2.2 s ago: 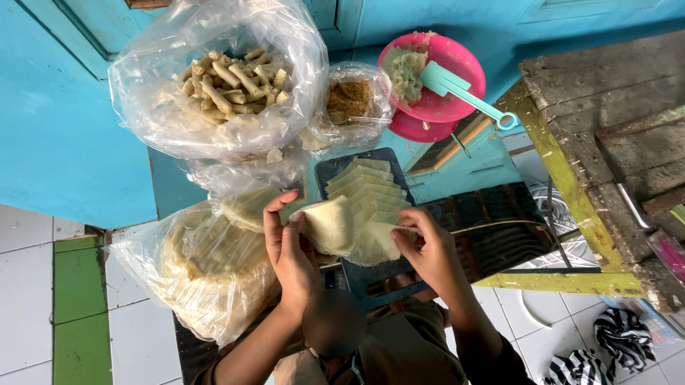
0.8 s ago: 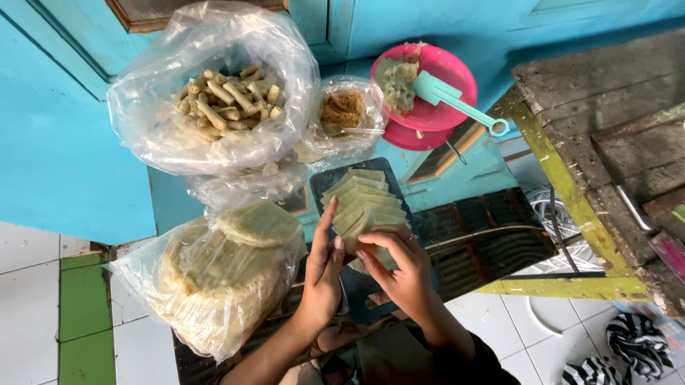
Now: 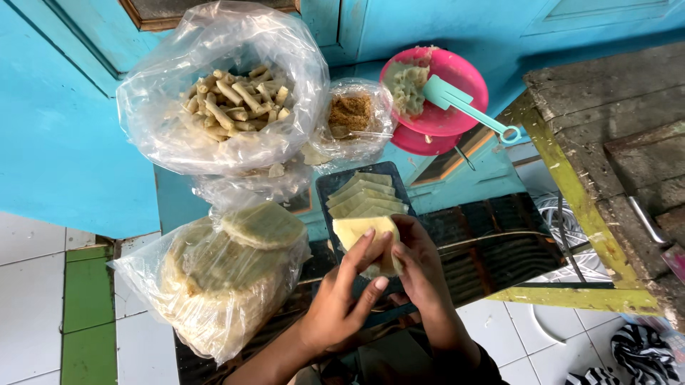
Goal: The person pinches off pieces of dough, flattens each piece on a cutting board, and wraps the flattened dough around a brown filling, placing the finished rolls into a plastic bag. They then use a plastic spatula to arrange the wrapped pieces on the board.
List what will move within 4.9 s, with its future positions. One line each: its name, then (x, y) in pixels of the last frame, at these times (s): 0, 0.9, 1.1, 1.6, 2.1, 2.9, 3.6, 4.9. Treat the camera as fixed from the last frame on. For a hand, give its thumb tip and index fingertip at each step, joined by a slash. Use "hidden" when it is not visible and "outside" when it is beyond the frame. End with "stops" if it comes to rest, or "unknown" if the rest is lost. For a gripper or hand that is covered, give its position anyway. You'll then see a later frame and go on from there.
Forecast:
stack of pale dough wrappers: (366, 237) (365, 237) (370, 234) (371, 247) (375, 263) (354, 267) (330, 227) (366, 238)
thin pale dough wrapper: hidden hidden hidden (382, 239) (405, 244) (433, 234) (388, 260) (385, 281)
left hand: (380, 283)/(368, 234) (331, 234)/(367, 215) (329, 241)/(372, 215) (359, 245)/(374, 239) (358, 242)/(371, 253) (369, 249)/(373, 255) (318, 215)/(329, 214) (358, 247)/(365, 233)
right hand: (398, 245)/(390, 221) (359, 265)/(373, 248) (367, 254)/(373, 244) (396, 233)/(387, 229) (419, 218)/(410, 216) (441, 204)/(433, 203) (384, 296)/(381, 274) (401, 264)/(401, 252)

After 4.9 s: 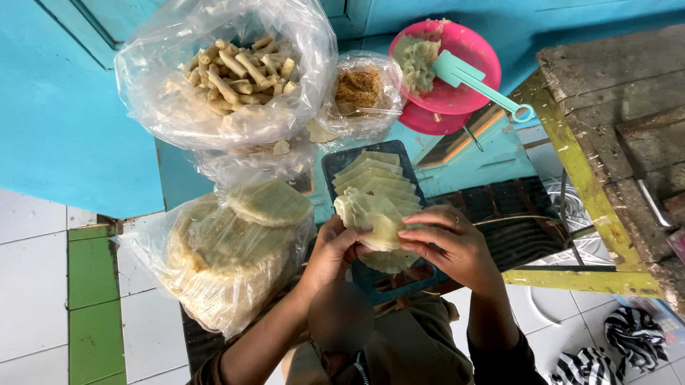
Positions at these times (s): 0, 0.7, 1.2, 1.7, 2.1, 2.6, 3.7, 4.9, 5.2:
stack of pale dough wrappers: (370, 218) (371, 222) (372, 217) (374, 222) (366, 217) (381, 228) (350, 202) (316, 179) (334, 183)
torn pale dough wrapper: hidden hidden hidden hidden hidden (374, 196) (452, 195) (329, 168) (299, 162)
left hand: (361, 227)/(369, 214) (363, 219)/(374, 208) (392, 254)/(374, 192) (391, 240)/(378, 208) (389, 253)/(371, 192) (386, 257)/(376, 203) (356, 221)/(339, 182) (272, 188)/(301, 156) (291, 204)/(331, 167)
right hand: (405, 245)/(405, 232) (401, 254)/(397, 239) (401, 240)/(397, 232) (391, 225)/(384, 217) (385, 230)/(382, 223) (389, 171)/(382, 173) (489, 191)/(462, 162) (345, 120)/(336, 114) (345, 208)/(349, 194)

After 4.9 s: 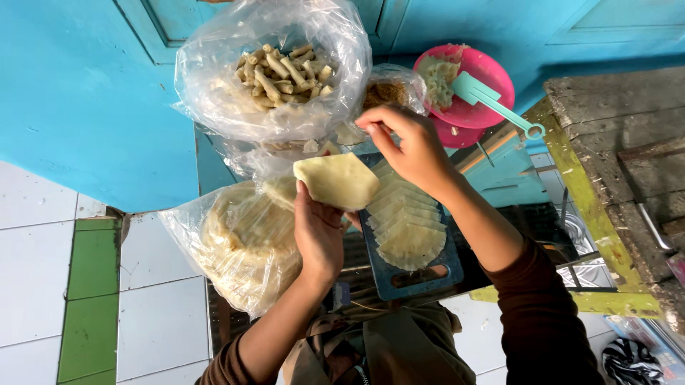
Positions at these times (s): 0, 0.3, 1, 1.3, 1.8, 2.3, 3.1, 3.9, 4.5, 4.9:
stack of pale dough wrappers: (338, 181) (359, 184) (374, 190) (374, 192) (360, 200) (378, 214) (355, 196) (345, 172) (360, 165) (360, 165)
torn pale dough wrapper: (360, 170) (332, 162) stops
thin pale dough wrapper: hidden hidden hidden hidden (382, 197) (442, 219) (415, 249) (413, 256) stops
left hand: (297, 185)/(325, 159) (315, 202)/(352, 172) (355, 205)/(366, 173) (349, 203)/(358, 173) (333, 198)/(351, 172) (335, 202)/(358, 181) (306, 197)/(325, 172) (334, 177)/(324, 165) (365, 188)/(365, 160) (378, 210)/(383, 190)
right hand: (370, 128)/(363, 122) (367, 208)/(373, 195) (374, 208)/(373, 201) (371, 208)/(371, 199) (397, 191)/(394, 187) (472, 197)/(461, 194) (399, 282)/(399, 258) (442, 237)/(450, 215) (509, 178)/(520, 163) (474, 122)/(485, 104)

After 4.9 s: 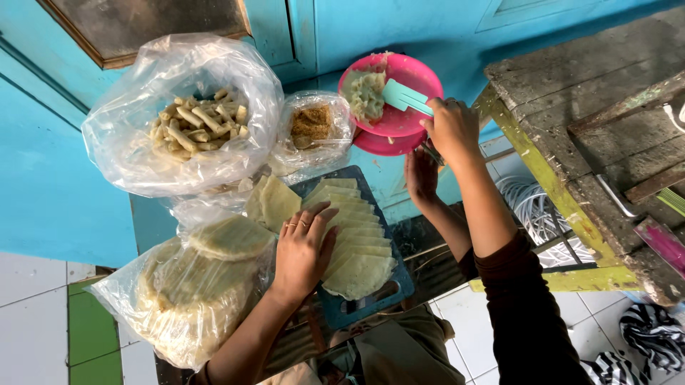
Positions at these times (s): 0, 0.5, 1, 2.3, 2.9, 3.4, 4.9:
mint green plastic spatula: (425, 106) (419, 114) (412, 115) (412, 100) (423, 202) (405, 261) (427, 235)
left hand: (334, 230)/(333, 209) (333, 232)/(334, 217) (334, 233)/(337, 218) (331, 232)/(335, 221) (359, 281)/(327, 204) (360, 283)/(326, 207) (367, 280)/(331, 206)
right hand: (422, 121)/(429, 102) (429, 115)/(423, 110) (419, 114)/(414, 108) (423, 107)/(417, 100) (450, 220)/(445, 201) (427, 279)/(421, 259) (467, 225)/(459, 223)

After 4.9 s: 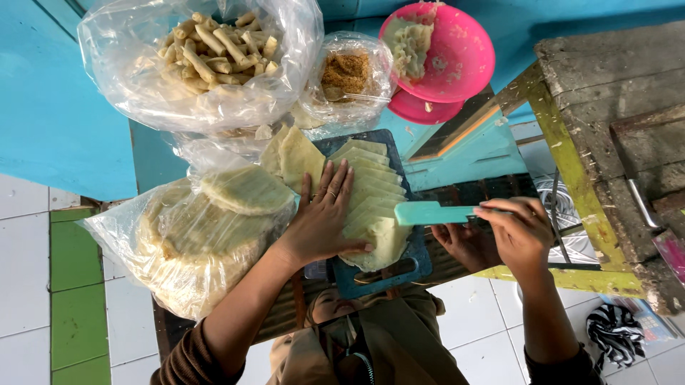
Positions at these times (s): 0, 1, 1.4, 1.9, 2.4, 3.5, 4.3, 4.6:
mint green plastic spatula: (449, 215) (400, 212) (387, 221) (441, 218) (427, 224) (424, 206) (421, 225) (416, 223)
left hand: (373, 251)/(346, 169) (375, 252)/(348, 171) (373, 254)/(349, 173) (371, 254)/(352, 172) (392, 259)/(347, 183) (391, 252)/(338, 184) (397, 254)/(344, 182) (397, 251)/(343, 182)
right hand: (488, 210)/(481, 207) (408, 240)/(418, 223) (408, 240)/(418, 216) (470, 212)/(464, 206) (458, 205)/(445, 202) (447, 210)/(440, 199) (452, 224)/(445, 218) (447, 222)/(439, 215)

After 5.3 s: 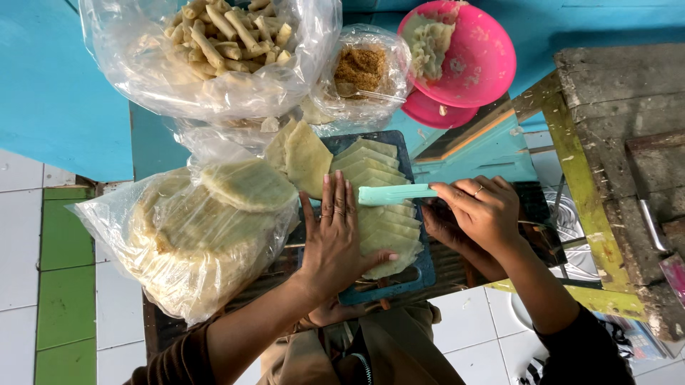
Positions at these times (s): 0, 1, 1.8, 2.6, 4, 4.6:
mint green plastic spatula: (413, 191) (413, 163) (403, 150) (410, 184) (411, 131) (420, 134)
right hand: (442, 194)/(436, 185) (436, 161)/(432, 152) (430, 146)/(421, 142) (442, 178)/(438, 170) (436, 145)/(435, 135) (442, 143)/(440, 136)

